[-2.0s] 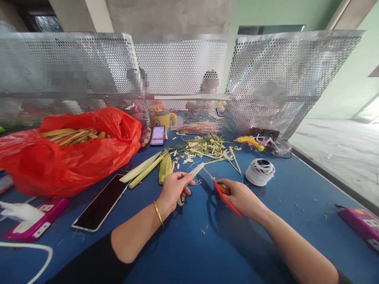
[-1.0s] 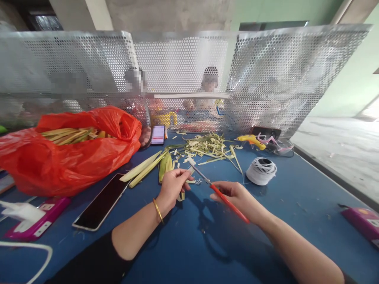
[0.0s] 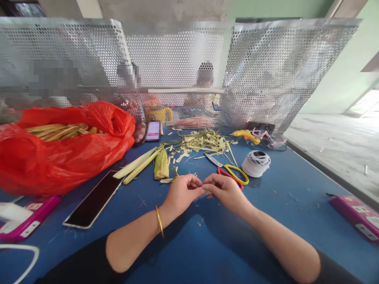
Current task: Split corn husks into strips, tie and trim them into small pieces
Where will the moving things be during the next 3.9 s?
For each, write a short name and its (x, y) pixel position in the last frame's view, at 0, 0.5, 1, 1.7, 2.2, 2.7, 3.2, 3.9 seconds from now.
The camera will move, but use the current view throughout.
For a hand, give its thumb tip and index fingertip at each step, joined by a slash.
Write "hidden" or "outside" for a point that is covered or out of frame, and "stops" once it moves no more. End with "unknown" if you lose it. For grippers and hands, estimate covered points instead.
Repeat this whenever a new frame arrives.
pale corn husk strip: (202, 188) (205, 184) (200, 171) (196, 174) stops
left hand: (211, 190)/(202, 188) (199, 176)/(196, 178) (207, 179)/(202, 184) (206, 185)/(201, 183) (207, 185)/(202, 184) (207, 184)/(203, 187) stops
right hand: (202, 185)/(204, 187) (217, 185)/(213, 187) (206, 185)/(200, 178) (204, 186)/(203, 188) (204, 186)/(202, 188) (206, 185)/(206, 190) (206, 185)/(204, 183) (203, 182)/(207, 186)

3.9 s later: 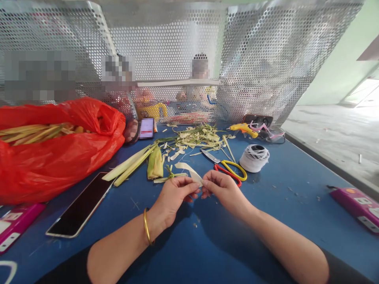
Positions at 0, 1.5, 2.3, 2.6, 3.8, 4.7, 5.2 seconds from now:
pale corn husk strip: (193, 174) (193, 173) (192, 181) (195, 176) (197, 174) (192, 182) (188, 174)
left hand: (204, 185)/(200, 188) (203, 185)/(201, 188) (211, 189)/(204, 190) (209, 186)/(203, 192) (202, 186)/(200, 188) (207, 186)/(202, 184) (200, 182)/(196, 181)
right hand: (199, 181)/(203, 185) (202, 182)/(201, 189) (205, 186)/(205, 178) (200, 183)/(205, 177) (201, 182)/(206, 178) (198, 183)/(205, 179) (204, 182)/(201, 180)

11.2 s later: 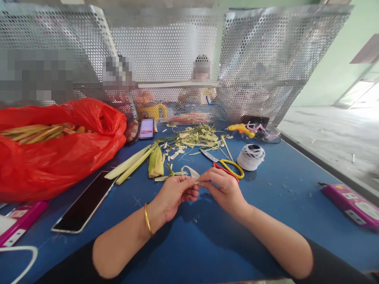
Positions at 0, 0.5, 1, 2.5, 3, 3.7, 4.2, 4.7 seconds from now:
pale corn husk strip: (194, 174) (195, 175) (194, 174) (196, 177) (197, 175) (200, 178) (197, 177) (202, 179)
right hand: (201, 180)/(197, 184) (201, 179)/(201, 182) (200, 180)/(199, 180) (201, 180)/(201, 184) (201, 180)/(202, 177) (201, 179)/(203, 182) (201, 180)/(201, 184) (200, 180)/(202, 176)

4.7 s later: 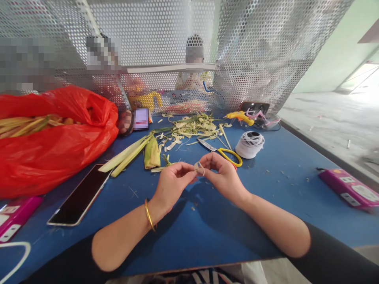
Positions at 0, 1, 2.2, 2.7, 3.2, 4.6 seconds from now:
scissors with red and yellow handles: (219, 153) (219, 153) (216, 153) (210, 157) (207, 166) (211, 155)
pale corn husk strip: (199, 168) (195, 174) (190, 162) (179, 150) (170, 148) (187, 162)
left hand: (200, 172)/(199, 171) (198, 171)/(195, 174) (192, 163)/(189, 165) (178, 153)/(178, 154) (173, 149)/(171, 151) (187, 160)/(186, 162)
right hand: (197, 169)/(199, 165) (194, 175)/(198, 174) (228, 161)/(223, 157) (207, 162)/(203, 149) (199, 177)/(198, 160) (221, 151)/(216, 141)

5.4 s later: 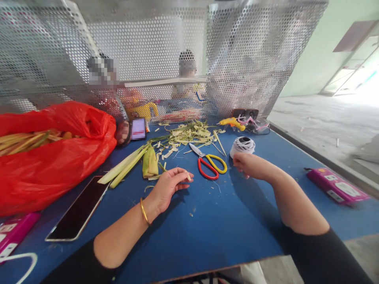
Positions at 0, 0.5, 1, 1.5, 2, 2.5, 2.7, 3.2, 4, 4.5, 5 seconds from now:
scissors with red and yellow handles: (206, 160) (206, 160) (206, 160) (206, 160) (206, 160) (204, 162) (205, 163) (241, 203) (209, 202) (222, 194) (225, 192)
pale corn husk strip: (188, 177) (189, 178) (198, 194) (187, 183) (179, 172) (176, 173) (176, 173) (176, 171) (177, 173) (185, 175) (187, 175)
length of white thread: hidden hidden (217, 192) (181, 207) (180, 199) (166, 211) (165, 211) (167, 209) (176, 210) (187, 210) (190, 216)
left hand: (191, 173)/(188, 176) (192, 174)/(190, 178) (203, 193)/(196, 196) (191, 180)/(185, 184) (181, 172)/(174, 177) (179, 170)/(173, 174) (178, 170)/(171, 174) (179, 167)/(173, 170) (179, 169)/(175, 171) (186, 174)/(184, 177) (188, 174)/(186, 177)
right hand: (238, 165)/(234, 170) (248, 174)/(243, 177) (190, 235)/(192, 241) (173, 245)/(178, 249) (187, 235)/(186, 239) (216, 172)/(214, 167) (216, 173)/(211, 163) (244, 227)/(228, 203) (207, 209)/(199, 202) (227, 190)/(211, 192) (227, 187)/(214, 190)

